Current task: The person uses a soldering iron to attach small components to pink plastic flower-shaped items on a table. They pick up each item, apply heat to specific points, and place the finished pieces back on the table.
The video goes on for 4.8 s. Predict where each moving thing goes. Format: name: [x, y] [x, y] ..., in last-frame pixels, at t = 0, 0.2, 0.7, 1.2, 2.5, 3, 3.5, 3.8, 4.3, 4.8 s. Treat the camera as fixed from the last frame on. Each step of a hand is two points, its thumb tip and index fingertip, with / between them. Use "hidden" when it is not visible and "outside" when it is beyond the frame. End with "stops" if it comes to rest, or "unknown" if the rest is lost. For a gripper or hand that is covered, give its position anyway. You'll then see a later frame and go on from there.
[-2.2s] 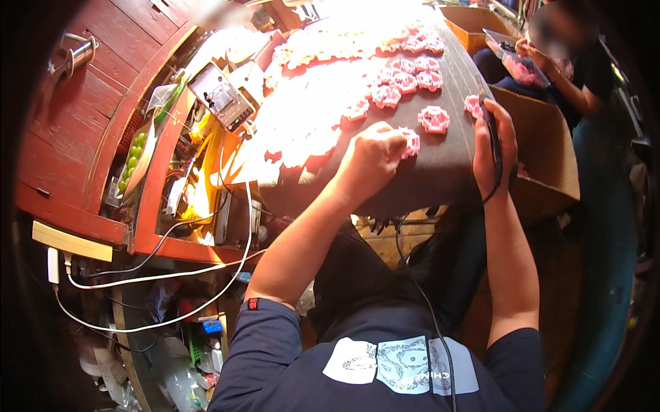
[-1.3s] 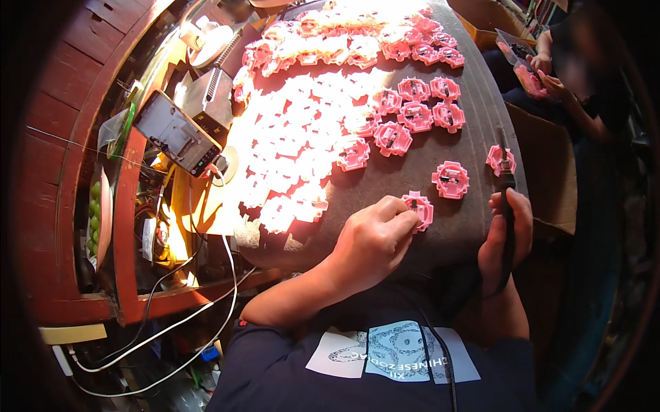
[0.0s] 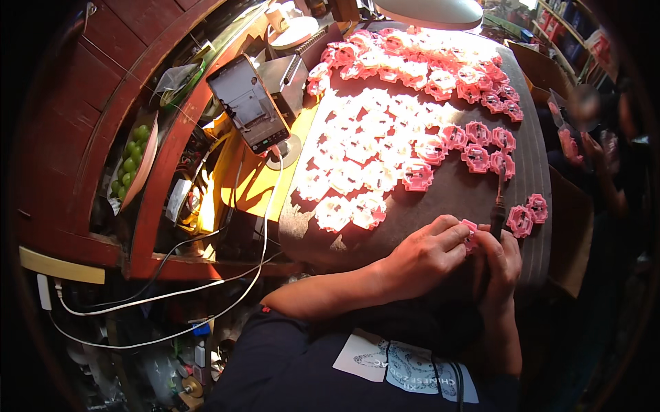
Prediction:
black soldering iron: [498, 216] [505, 220] [504, 224] [500, 228] [496, 243] [515, 250] [490, 292] [488, 291] [486, 292] [506, 253]
right hand: [478, 247]/[479, 234] [477, 248]/[482, 235] [476, 254]/[483, 239] [474, 258]/[478, 249] [459, 271]/[470, 260] [476, 285]/[491, 273] [485, 322]/[494, 304] [481, 320]/[490, 304] [481, 320]/[490, 304] [483, 282]/[500, 264]

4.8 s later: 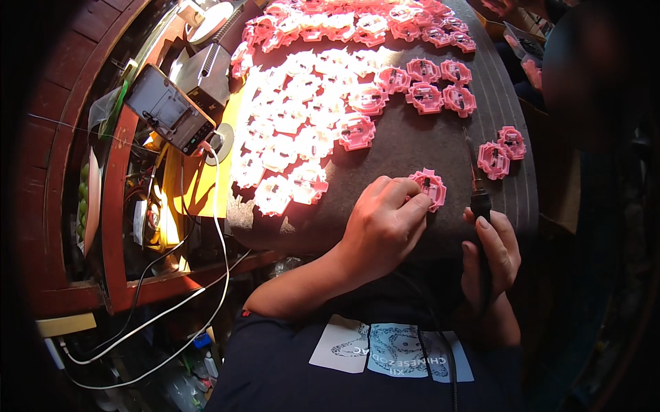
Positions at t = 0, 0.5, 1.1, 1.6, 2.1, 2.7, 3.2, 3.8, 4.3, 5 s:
black soldering iron: [481, 202] [470, 165] [460, 159] [460, 159] [462, 155] [474, 160] [468, 166] [479, 171] [464, 186] [466, 249]
pink plastic flower piece: [428, 191] [427, 189] [428, 190] [428, 190] [430, 191] [473, 159] stops
pink plastic flower piece: [355, 132] [355, 132] [355, 132] [355, 132] [355, 132] [418, 181] [424, 187] stops
left hand: [418, 213]/[425, 201] [419, 215]/[426, 199] [421, 217]/[426, 201] [420, 213]/[426, 200] [409, 188]/[406, 173] [414, 205]/[420, 191] [414, 212]/[425, 197] stops
right hand: [460, 238]/[474, 216] [426, 217]/[444, 187] [430, 213]/[438, 182] [430, 211]/[437, 183] [430, 206]/[440, 178] [439, 205]/[450, 183] [438, 204]/[442, 191] [435, 212]/[446, 199] [425, 223]/[437, 208] [465, 281]/[469, 263]

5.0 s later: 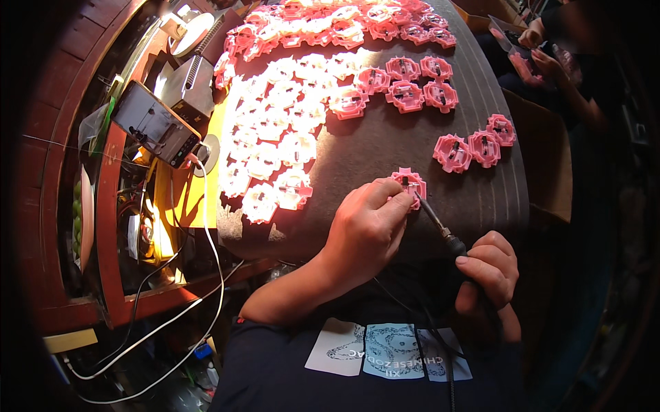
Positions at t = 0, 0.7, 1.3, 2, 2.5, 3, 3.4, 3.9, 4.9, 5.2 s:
black soldering iron: [455, 245] [449, 248] [450, 164] [442, 154] [441, 154] [444, 152] [474, 150] [437, 175] [450, 200] [435, 200]
pink plastic flower piece: [408, 188] [407, 188] [409, 188] [408, 188] [407, 188] [404, 187] [428, 167] stops
pink plastic flower piece: [292, 190] [292, 190] [292, 190] [292, 190] [292, 190] [293, 182] [323, 184] [390, 194] [396, 195] [396, 193]
left hand: [402, 208]/[411, 199] [400, 210]/[409, 201] [402, 209]/[411, 200] [401, 208]/[411, 198] [401, 209]/[412, 197] [322, 204]/[319, 185] [333, 212]/[337, 195] [390, 222]/[401, 196] [392, 215]/[399, 205] [391, 214]/[397, 204]
right hand: [456, 277]/[459, 259] [451, 282]/[454, 263] [426, 213]/[434, 190] [413, 209]/[422, 181] [412, 208]/[422, 181] [416, 201]/[423, 177] [446, 187]/[451, 164] [406, 216]/[410, 204] [405, 234]/[416, 226] [402, 234]/[405, 224]

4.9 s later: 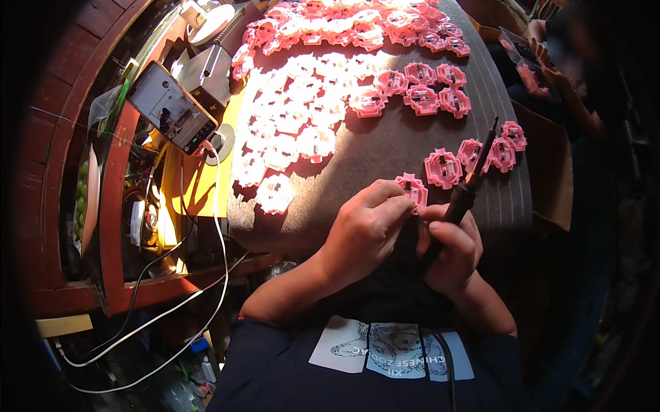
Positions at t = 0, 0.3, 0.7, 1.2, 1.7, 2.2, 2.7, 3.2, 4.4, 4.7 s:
black soldering iron: [462, 199] [448, 198] [461, 198] [453, 245] [449, 254] [446, 254] [458, 196] [435, 164] [545, 124] [568, 142]
pink plastic flower piece: [473, 157] [473, 157] [473, 157] [473, 157] [473, 157] [473, 157] [473, 157] [473, 157] [537, 145] hidden
pink plastic flower piece: [442, 168] [442, 168] [442, 168] [442, 168] [442, 168] [442, 168] [442, 168] [442, 168] [442, 168] [509, 114]
pink plastic flower piece: [410, 193] [410, 191] [410, 194] [410, 193] [411, 193] [410, 193] [408, 192] [409, 192] [434, 175] [517, 144]
left hand: [404, 213]/[413, 203] [404, 212]/[410, 202] [402, 212]/[409, 203] [402, 213]/[411, 203] [403, 214]/[411, 203] [402, 213]/[409, 205] [401, 211]/[409, 203] [402, 212]/[409, 203] [425, 194]/[430, 187] [508, 155]/[517, 147]
right hand: [417, 231]/[430, 222] [414, 231]/[420, 220] [426, 239]/[443, 227] [453, 280]/[455, 257] [447, 286]/[449, 266] [447, 285]/[448, 266] [434, 241]/[440, 216] [414, 214]/[416, 189] [527, 146]/[537, 128] [540, 159]/[556, 146]

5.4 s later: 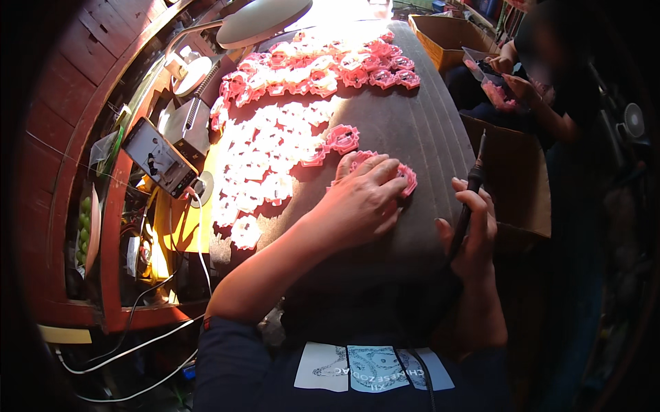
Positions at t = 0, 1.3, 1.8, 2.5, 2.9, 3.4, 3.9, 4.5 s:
black soldering iron: [475, 178] [415, 203] [415, 197] [422, 221] [423, 235] [417, 274] [414, 276] [434, 245]
pink plastic flower piece: [404, 180] [378, 221] stops
left hand: [393, 209]/[404, 183] [372, 247]/[387, 233] [379, 242]/[387, 230] [381, 239]/[384, 228] [381, 243]/[382, 232] stops
right hand: [436, 217]/[457, 194] [405, 244]/[389, 227] [389, 239]/[393, 221] [387, 249]/[392, 242] [404, 297]/[416, 257] [418, 305]/[421, 285] [414, 305]/[417, 287] [417, 274]/[429, 257]

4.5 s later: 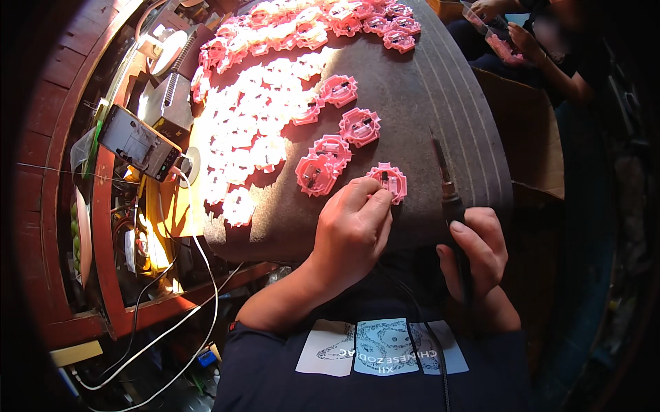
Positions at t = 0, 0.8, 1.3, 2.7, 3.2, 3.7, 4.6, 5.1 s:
black soldering iron: [453, 209] [431, 154] [428, 152] [485, 142] [448, 158] [439, 161] [446, 193] [443, 188]
pink plastic flower piece: [387, 183] [388, 182] [387, 183] [424, 150] stops
pink plastic flower piece: [316, 174] [316, 174] [316, 174] [326, 189] [383, 194] [390, 191] stops
left hand: [384, 206]/[391, 194] [387, 207]/[394, 192] [388, 207]/[393, 195] [331, 210]/[317, 183] [383, 231]/[389, 209] [385, 216]/[388, 198] [389, 208]/[393, 197] [387, 210]/[391, 197]
right hand: [434, 242]/[449, 223] [397, 207]/[403, 185] [396, 205]/[400, 181] [436, 178]/[452, 156] [407, 203]/[414, 186] [406, 208]/[408, 193] [395, 221]/[407, 216] [393, 220]/[407, 209]

